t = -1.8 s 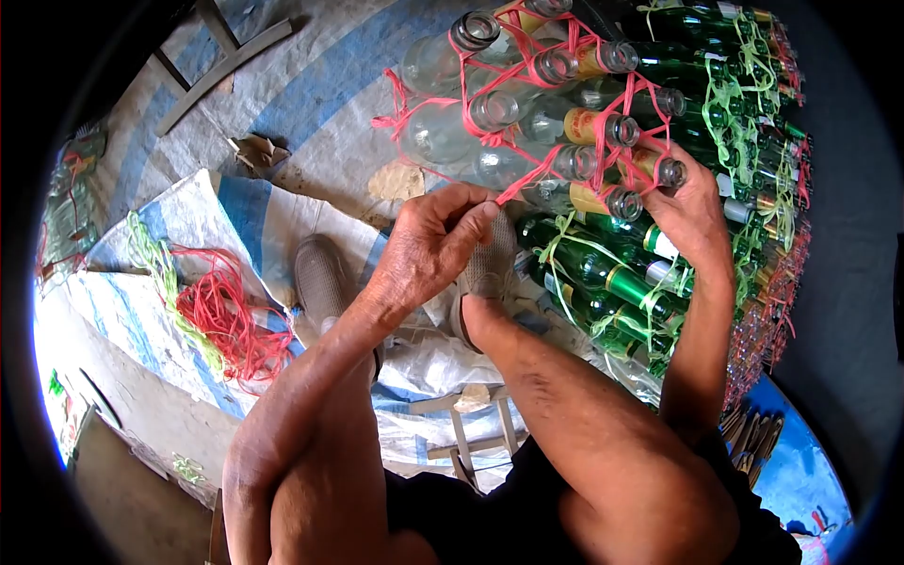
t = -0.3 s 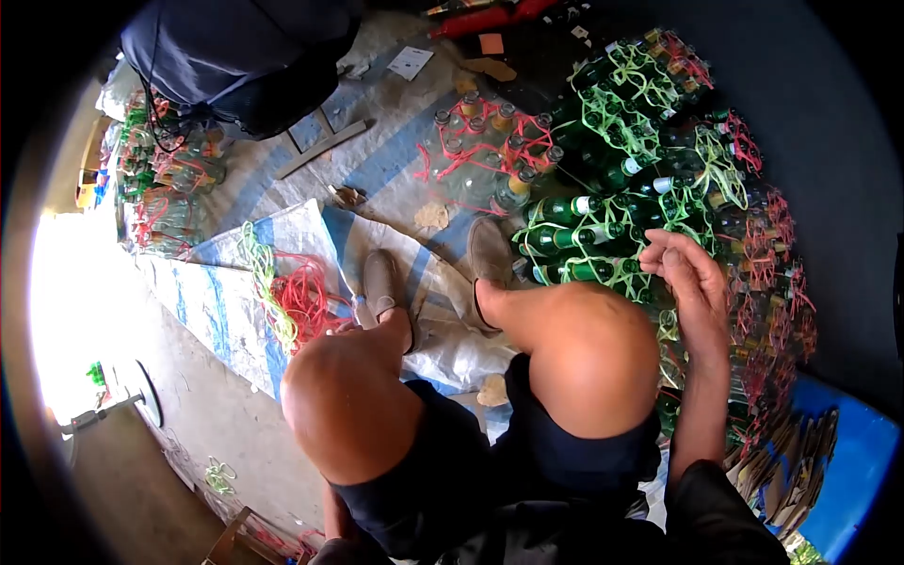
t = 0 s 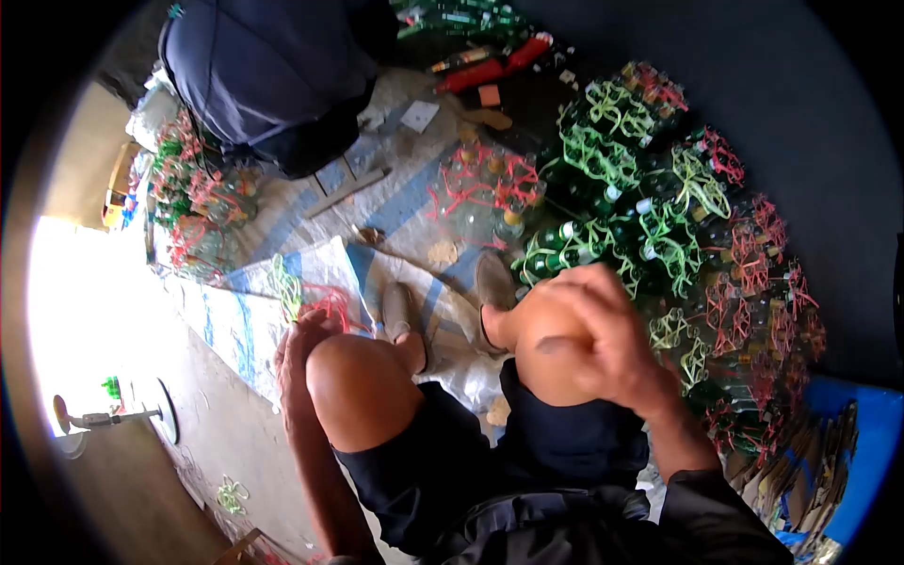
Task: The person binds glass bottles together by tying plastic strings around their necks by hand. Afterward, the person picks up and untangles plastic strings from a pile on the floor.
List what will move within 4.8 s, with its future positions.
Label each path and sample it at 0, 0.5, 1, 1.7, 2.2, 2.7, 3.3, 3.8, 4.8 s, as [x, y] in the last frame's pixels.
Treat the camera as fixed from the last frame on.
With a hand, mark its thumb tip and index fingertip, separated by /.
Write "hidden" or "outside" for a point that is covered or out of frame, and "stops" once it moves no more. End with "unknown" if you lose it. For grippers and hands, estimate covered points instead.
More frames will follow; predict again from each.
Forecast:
left hand: [297, 323]/[320, 309] [425, 347]/[412, 319] [445, 342]/[429, 316] [463, 349]/[438, 316] [454, 337]/[438, 312] [442, 318]/[432, 304] [477, 307]/[466, 292] [538, 259]/[531, 260] [554, 265]/[541, 262]
right hand: [548, 340]/[550, 292] [552, 345]/[563, 299] [555, 346]/[567, 302] [551, 352]/[567, 306] [554, 366]/[572, 317] [604, 271]/[625, 244] [591, 272]/[614, 248] [612, 254]/[623, 240] [603, 259]/[611, 243]

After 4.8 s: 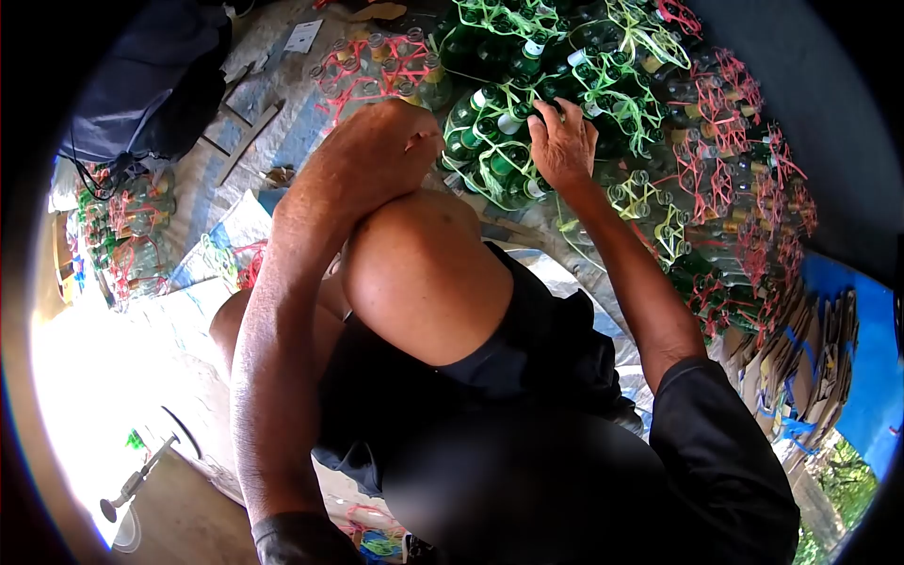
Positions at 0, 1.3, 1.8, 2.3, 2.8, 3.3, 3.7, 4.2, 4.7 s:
left hand: [433, 142]/[423, 142] [416, 146]/[409, 154] [416, 148]/[411, 156] [414, 146]/[413, 147] [412, 142]/[413, 146] [412, 139]/[413, 144] stops

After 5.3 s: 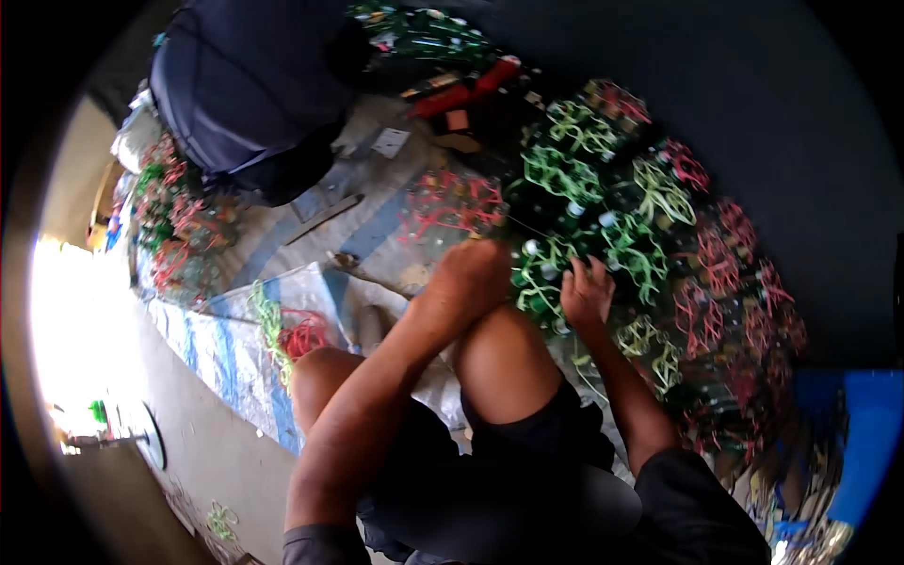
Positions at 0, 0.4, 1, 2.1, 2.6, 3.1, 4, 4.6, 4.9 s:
left hand: [494, 272]/[490, 273] [506, 261]/[499, 266] [508, 263]/[505, 268] [524, 265]/[517, 273] stops

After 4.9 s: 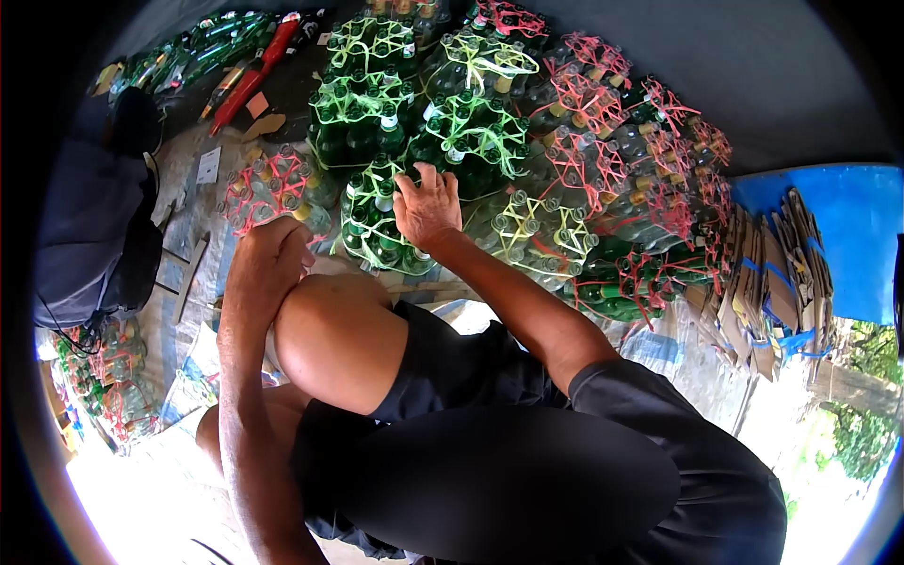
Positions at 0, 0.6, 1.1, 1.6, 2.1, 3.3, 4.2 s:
left hand: [300, 234]/[305, 241] [297, 234]/[303, 240] [294, 236]/[301, 238] [291, 236]/[293, 240] [292, 236]/[294, 244] [284, 262]/[277, 255] [232, 428]/[222, 422]
right hand: [398, 195]/[399, 177] [398, 197]/[398, 178] [396, 195]/[396, 175] [395, 196]/[395, 177] [394, 197]/[394, 177] [395, 197]/[396, 176] [270, 380]/[244, 333]

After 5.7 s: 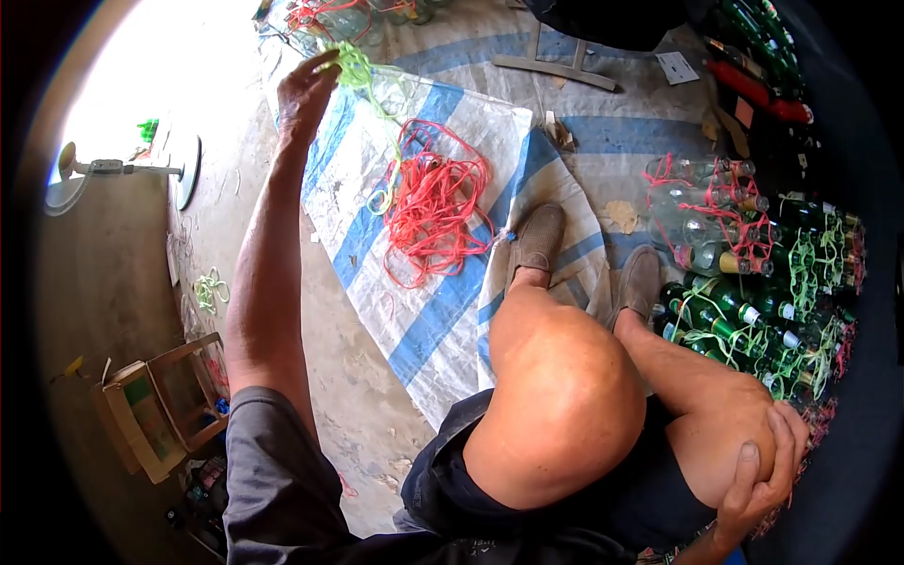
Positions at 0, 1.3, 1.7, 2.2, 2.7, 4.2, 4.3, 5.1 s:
red plastic string: [435, 205] [436, 201] [438, 199] [443, 223] [438, 238] [439, 217] stops
light green plastic string bunch: [355, 71] [398, 105] stops
left hand: [337, 69]/[335, 54] [466, 179]/[472, 170] [466, 198]/[471, 194] [468, 314]/[471, 309] [457, 376]/[457, 366] [489, 196]/[487, 180] [490, 193]/[486, 179] [498, 219]/[489, 213]

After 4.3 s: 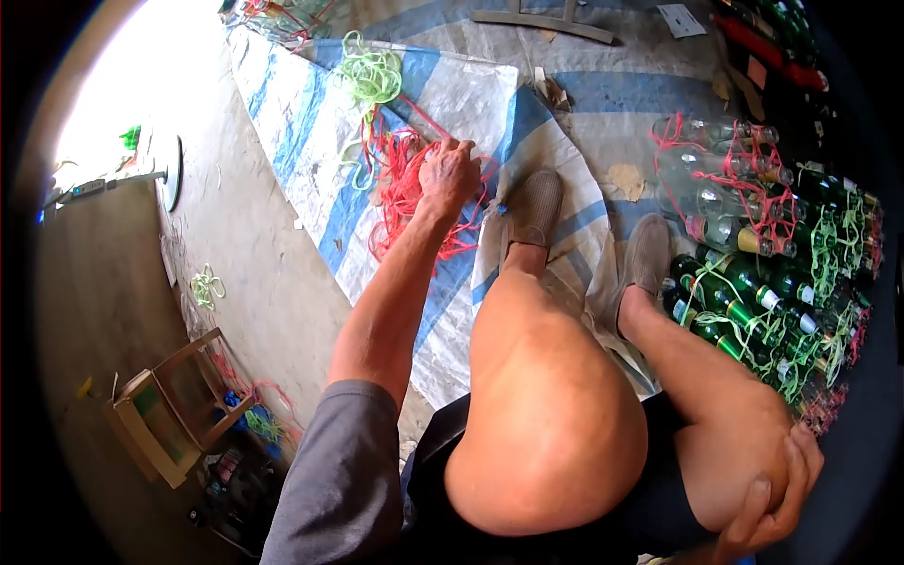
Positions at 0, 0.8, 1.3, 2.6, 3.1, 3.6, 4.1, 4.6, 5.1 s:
red plastic string: [418, 191] [418, 200] [412, 253] outside outside outside outside outside [740, 559]
left hand: [475, 163]/[469, 147] [483, 193]/[474, 186] [390, 286]/[387, 277] outside [329, 531]/[345, 493] [352, 526]/[367, 483] outside [532, 549]/[559, 490] [517, 430]/[527, 399]
right hand: [768, 479]/[795, 434] [764, 488]/[799, 440] [752, 500]/[782, 468] unknown

